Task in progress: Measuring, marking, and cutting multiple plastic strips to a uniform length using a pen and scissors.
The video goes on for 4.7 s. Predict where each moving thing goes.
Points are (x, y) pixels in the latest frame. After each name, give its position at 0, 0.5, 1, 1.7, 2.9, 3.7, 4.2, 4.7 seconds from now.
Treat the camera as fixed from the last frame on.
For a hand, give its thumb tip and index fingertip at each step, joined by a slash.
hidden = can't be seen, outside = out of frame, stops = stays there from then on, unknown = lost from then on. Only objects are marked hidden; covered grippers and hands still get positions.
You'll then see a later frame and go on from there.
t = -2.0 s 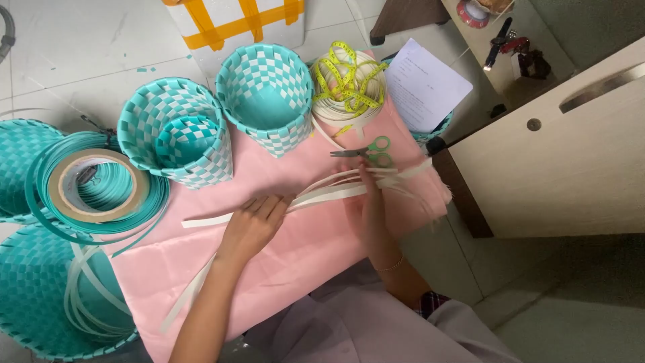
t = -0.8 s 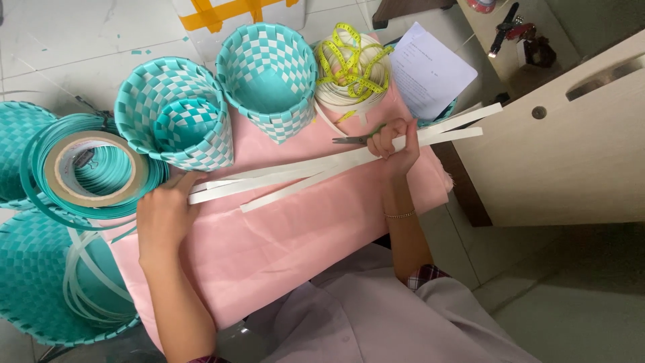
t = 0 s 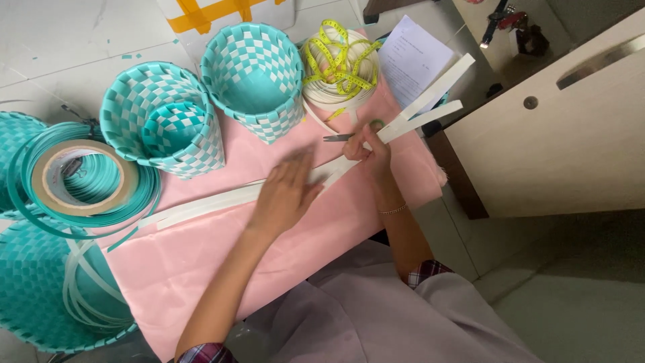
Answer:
bundle of white plastic strips: (312, 179) (297, 181) (283, 185) (256, 188) (254, 190) (237, 198) (232, 199) (219, 205)
left hand: (324, 184)/(314, 151) (321, 166)/(332, 154) (331, 168)/(319, 164) (322, 169)/(304, 164) (321, 171)/(309, 163) stops
right hand: (367, 124)/(353, 153) (366, 123)/(350, 149) (402, 112)/(391, 115) (427, 114)/(422, 96) (421, 127)/(396, 142) (372, 133)/(377, 132) (376, 133)/(358, 133) (345, 143)/(325, 141)

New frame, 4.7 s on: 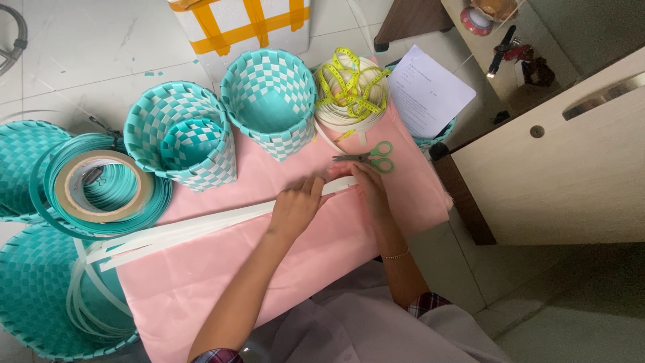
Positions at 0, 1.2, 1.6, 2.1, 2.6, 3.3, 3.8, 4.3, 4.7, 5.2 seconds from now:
bundle of white plastic strips: (230, 219) (225, 221) (228, 215) (222, 220) (234, 220) (277, 220) (285, 227) (284, 223) (286, 232) (285, 232)
left hand: (328, 193)/(317, 188) (332, 197)/(323, 185) (319, 199)/(312, 183) (308, 186)/(312, 182) (303, 197)/(306, 190) (245, 239)/(251, 228) (241, 256)/(239, 241) (223, 261)/(236, 241) (237, 255)/(253, 237) (189, 257)/(174, 244)
right hand: (354, 165)/(334, 162) (337, 181)/(332, 166) (345, 178)/(343, 171) (329, 184)/(329, 175) (334, 183)/(324, 179) (374, 179)/(366, 177) (372, 182)/(363, 179) (363, 188)/(349, 184) (292, 224)/(281, 230) (270, 234)/(263, 236)

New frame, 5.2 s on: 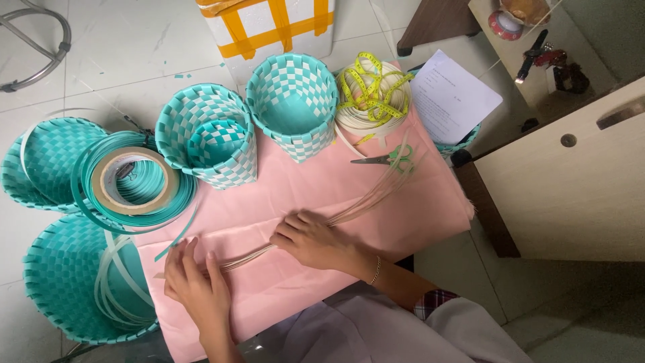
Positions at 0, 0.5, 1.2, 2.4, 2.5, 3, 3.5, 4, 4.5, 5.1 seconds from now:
bundle of white plastic strips: (300, 235) (305, 236) (314, 238) (310, 247) (311, 245) (308, 249) stops
left hand: (208, 254)/(195, 241) (191, 262)/(173, 255) (217, 256)/(215, 243) (259, 265)/(260, 254) (265, 262)/(267, 247) (280, 260)/(302, 238) (279, 261)/(306, 244) (295, 257)/(307, 244) (292, 254)/(303, 235) (293, 257)/(304, 235)
right hand: (286, 236)/(279, 238) (296, 239)/(285, 241) (283, 245)/(274, 245) (373, 158)/(373, 148) (374, 159)/(375, 156) (385, 163)/(375, 155) (394, 147)/(393, 143) (408, 135)/(389, 140) (406, 150)/(391, 156) (400, 146)/(385, 148)

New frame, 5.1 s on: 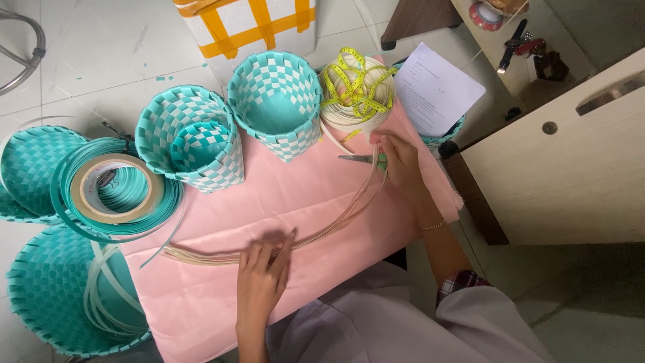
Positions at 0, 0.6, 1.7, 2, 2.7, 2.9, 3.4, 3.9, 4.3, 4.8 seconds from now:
bundle of white plastic strips: (295, 246) (287, 246) (284, 248) (284, 247) (287, 245) (286, 245) (278, 246) stops
green-handled scissors: (372, 159) (374, 159) (373, 138) stops
left hand: (283, 255)/(294, 232) (285, 253)/(295, 231) (284, 255)/(293, 234) (282, 257)/(293, 234) (282, 255)/(292, 233) (283, 255)/(292, 233) (280, 253)/(289, 233) (278, 253)/(287, 234) (277, 254)/(287, 239) (272, 264)/(280, 244)
right hand: (386, 138)/(372, 141) (394, 149)/(378, 157) (389, 143)/(381, 134) (316, 241)/(311, 235) (340, 206)/(338, 204) (336, 207)/(337, 206) (345, 206)/(354, 206) (345, 213)/(349, 211) (325, 205)/(323, 201) (319, 235)/(314, 239)

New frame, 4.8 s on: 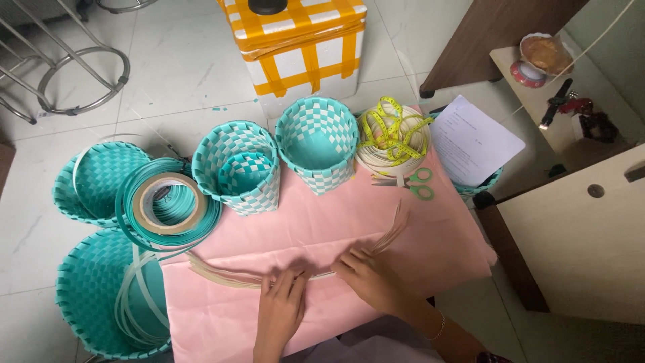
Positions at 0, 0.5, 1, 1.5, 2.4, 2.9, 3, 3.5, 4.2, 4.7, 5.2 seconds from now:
bundle of white plastic strips: (307, 278) (317, 274) (316, 259) (332, 256) (328, 260) (326, 259) (323, 259) (322, 259) (319, 257) stops
left hand: (298, 292)/(309, 273) (304, 288)/(309, 268) (270, 280)/(273, 263) (271, 280)/(267, 266) (257, 283)/(254, 283) (255, 287)/(252, 288) (253, 287)/(251, 286) (251, 285)/(251, 282) (251, 285)/(251, 282) (250, 285)/(249, 283) (254, 280)/(254, 287)
right hand: (347, 269)/(342, 273) (358, 259)/(353, 264) (353, 249)/(366, 253) (382, 242)/(392, 243) (410, 237)/(420, 241) (425, 227)/(416, 220) (428, 222)/(424, 220) (431, 219)/(425, 220) (418, 239)/(413, 214) (422, 230)/(412, 218) (387, 242)/(369, 224)

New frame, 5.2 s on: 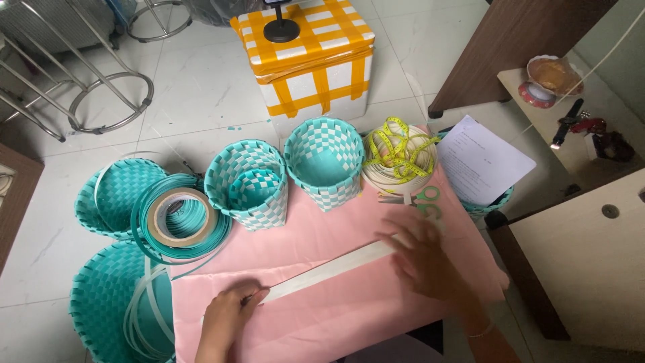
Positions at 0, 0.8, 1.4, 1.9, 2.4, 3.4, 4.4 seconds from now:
left hand: (264, 291)/(263, 299) (265, 290)/(255, 296) (260, 288)/(253, 281) (294, 282)/(296, 267) (296, 285)/(297, 269) (290, 288)/(296, 277) (297, 287)/(299, 264)
right hand: (394, 257)/(376, 238) (357, 261)/(350, 262) (358, 261)/(346, 263) (354, 258)/(344, 261) stops

